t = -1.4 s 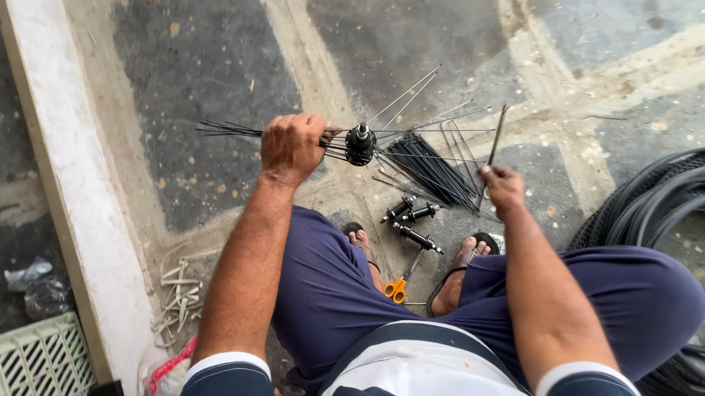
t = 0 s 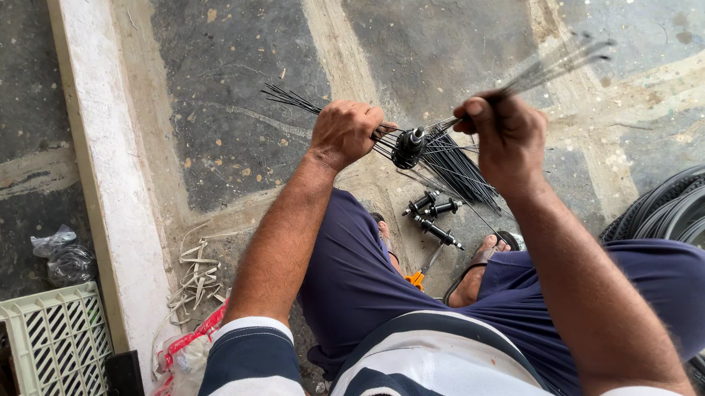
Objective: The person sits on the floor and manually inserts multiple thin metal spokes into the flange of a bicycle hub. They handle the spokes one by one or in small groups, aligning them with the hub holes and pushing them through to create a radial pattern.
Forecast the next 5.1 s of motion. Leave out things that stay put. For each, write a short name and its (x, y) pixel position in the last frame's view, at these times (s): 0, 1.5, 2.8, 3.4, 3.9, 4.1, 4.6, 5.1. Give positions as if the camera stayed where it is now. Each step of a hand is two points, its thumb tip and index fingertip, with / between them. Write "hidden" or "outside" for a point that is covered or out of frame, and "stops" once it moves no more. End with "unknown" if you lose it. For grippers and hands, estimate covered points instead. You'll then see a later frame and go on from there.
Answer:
black bicycle hub with spokes: (408, 148) (410, 145) (408, 143) (409, 142) (410, 140) (409, 134) (396, 121) (402, 120)
small bunch of black spokes: (512, 88) (452, 112) (477, 134) (508, 87) (477, 91) (449, 100) hidden hidden
left hand: (396, 122)/(369, 128) (395, 119)/(369, 125) (395, 118)/(368, 125) (396, 119)/(367, 125) (396, 116)/(370, 123) (389, 109)/(365, 124) (374, 102)/(349, 118) (384, 106)/(355, 120)
right hand: (472, 99)/(464, 108) (444, 116)/(443, 120) (449, 131)/(446, 134) (475, 98)/(468, 103) (441, 105)/(443, 115) (450, 101)/(455, 99) (500, 146)/(517, 141) (479, 150)/(481, 154)

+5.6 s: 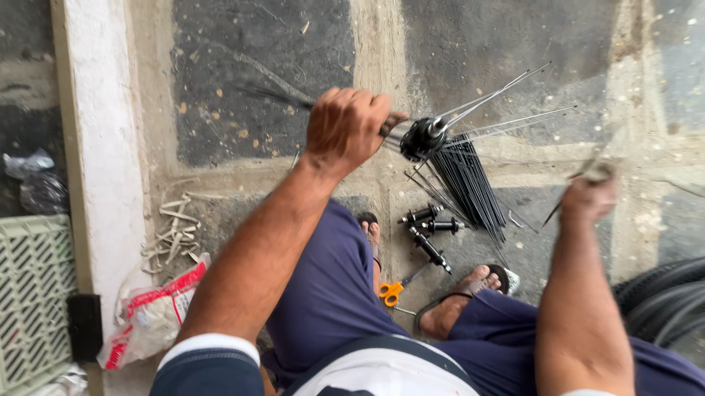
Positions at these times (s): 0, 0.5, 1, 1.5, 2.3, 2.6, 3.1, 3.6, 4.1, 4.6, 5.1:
black bicycle hub with spokes: (423, 139) (434, 142) (432, 151) (434, 148) (435, 150) (434, 149) (427, 147) (484, 239) (549, 266) (540, 271) (549, 280)
small bunch of black spokes: (575, 185) (593, 190) (540, 173) (504, 191) (520, 185) (518, 182) (473, 234) hidden hidden hidden hidden
left hand: (403, 110)/(371, 122) (416, 107)/(385, 118) (412, 104)/(382, 124) (418, 112)/(384, 122) (421, 115)/(386, 121) (420, 115)/(387, 120) (416, 115)/(378, 122) (507, 196)/(471, 182) (651, 228)/(579, 209) (639, 247)/(572, 228) (633, 274)/(582, 230)
right hand: (587, 171)/(605, 156) (598, 183)/(565, 184) (533, 167)/(511, 166) (490, 172)/(482, 186) (527, 178)/(512, 179) (521, 171)/(505, 176) (454, 225)/(453, 214) (673, 229)/(654, 200) (604, 229)/(503, 180) (557, 226)/(499, 187) (522, 222)/(509, 212)

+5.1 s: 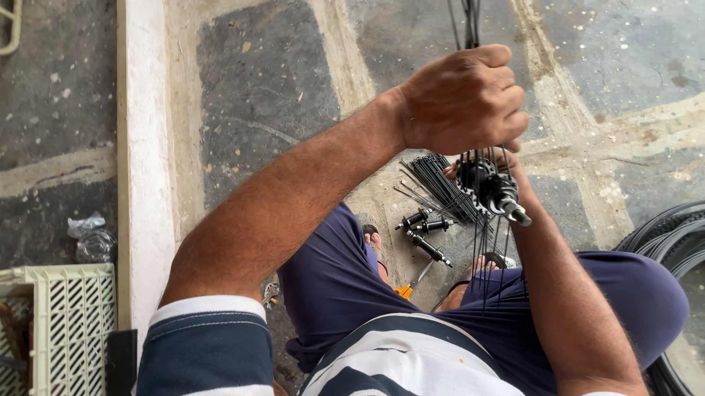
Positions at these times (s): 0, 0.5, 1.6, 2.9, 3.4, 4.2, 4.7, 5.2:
black bicycle hub with spokes: (490, 187) (483, 182) (407, 142) (406, 166) (386, 161) (390, 167) (374, 155) (380, 160)
left hand: (521, 145)/(479, 123) (509, 141)/(476, 119) (381, 88)/(362, 107) (421, 123)/(412, 143) (378, 109)/(386, 128) (389, 115)/(399, 126) (370, 102)/(379, 122) (379, 108)/(392, 119)
right hand: (468, 163)/(459, 161) (455, 191)/(451, 180) (444, 212)/(444, 209) (499, 161)/(503, 127) (483, 124)/(480, 121) (394, 134)/(404, 142) (416, 172)/(416, 164) (402, 131)/(405, 112)

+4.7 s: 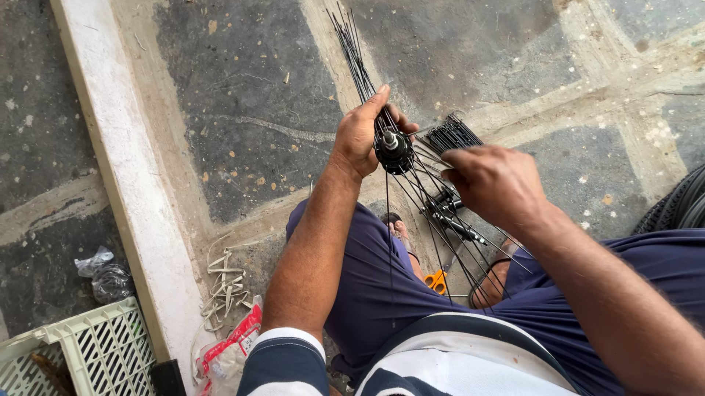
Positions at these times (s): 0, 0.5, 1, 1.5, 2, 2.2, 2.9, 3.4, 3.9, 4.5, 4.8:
black bicycle hub with spokes: (393, 152) (400, 156) (411, 152) (412, 156) (416, 153) (413, 151) (386, 149) (388, 149) (391, 143) stops
small bunch of black spokes: hidden hidden hidden hidden hidden hidden hidden (475, 145) (499, 161) (509, 167) (515, 112)
left hand: (380, 89)/(394, 113) (392, 95)/(408, 103) (406, 100)/(407, 102) (416, 114)/(405, 100) (413, 112)/(396, 73) (408, 111)/(395, 74) (357, 90)/(371, 105) (359, 86)/(372, 102) (363, 82)/(375, 96) (368, 78)/(379, 93) (374, 78)/(385, 94)
right hand: (448, 167)/(446, 157) (424, 120)/(425, 96) (426, 116)/(417, 106) (420, 128)/(409, 123) (415, 123)/(423, 96) (423, 125)/(426, 108) (477, 162)/(491, 147) (485, 162)/(483, 158) (489, 178)/(488, 168) (493, 157)/(495, 156) (504, 118)/(500, 118)

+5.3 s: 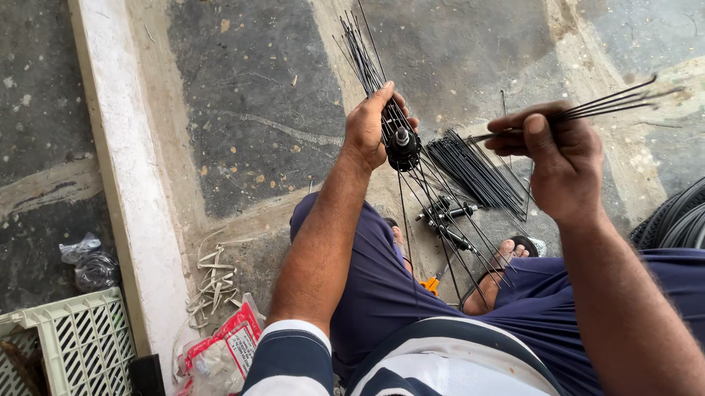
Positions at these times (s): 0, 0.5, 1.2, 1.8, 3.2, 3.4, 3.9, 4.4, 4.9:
black bicycle hub with spokes: (402, 147) (406, 148) (409, 146) (409, 144) (416, 145) (416, 142) (412, 141) (406, 142) (398, 138)
small bunch of black spokes: (562, 116) (495, 116) (537, 101) (516, 98) (470, 107) (453, 106) (506, 85) hidden hidden
left hand: (386, 85)/(399, 100) (389, 86)/(400, 102) (388, 85)/(401, 101) (385, 87)/(399, 101) (387, 84)/(400, 101) (385, 84)/(398, 99) (380, 85)/(395, 100) (375, 86)/(387, 99) (354, 85)/(368, 96)
right hand: (532, 124)/(520, 124) (474, 115)/(461, 127) (516, 97)/(497, 117) (483, 92)/(472, 114) (467, 74)/(479, 86) (446, 119)/(457, 126) (480, 90)/(472, 103) (532, 60)/(500, 92) (524, 143)/(533, 137)

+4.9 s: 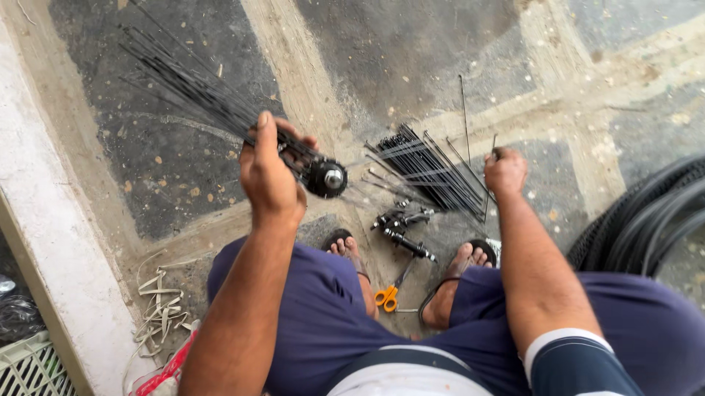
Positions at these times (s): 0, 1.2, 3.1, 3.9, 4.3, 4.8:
black bicycle hub with spokes: (325, 177) (340, 158) (339, 163) (344, 153) (334, 160) (331, 162)
single black spoke: (491, 176) (459, 157) hidden hidden hidden hidden
single black spoke: hidden hidden (548, 93) (399, 148) hidden hidden
left hand: (260, 118)/(282, 128) (269, 101)/(297, 110) (275, 106)/(301, 116) (270, 98)/(303, 108) (261, 107)/(292, 114) (262, 111)/(287, 119)
right hand: (482, 142)/(492, 135) (386, 174)/(393, 167) (563, 68)/(554, 69) (381, 162)/(386, 154) (533, 102)/(529, 98) (451, 183)/(449, 178)

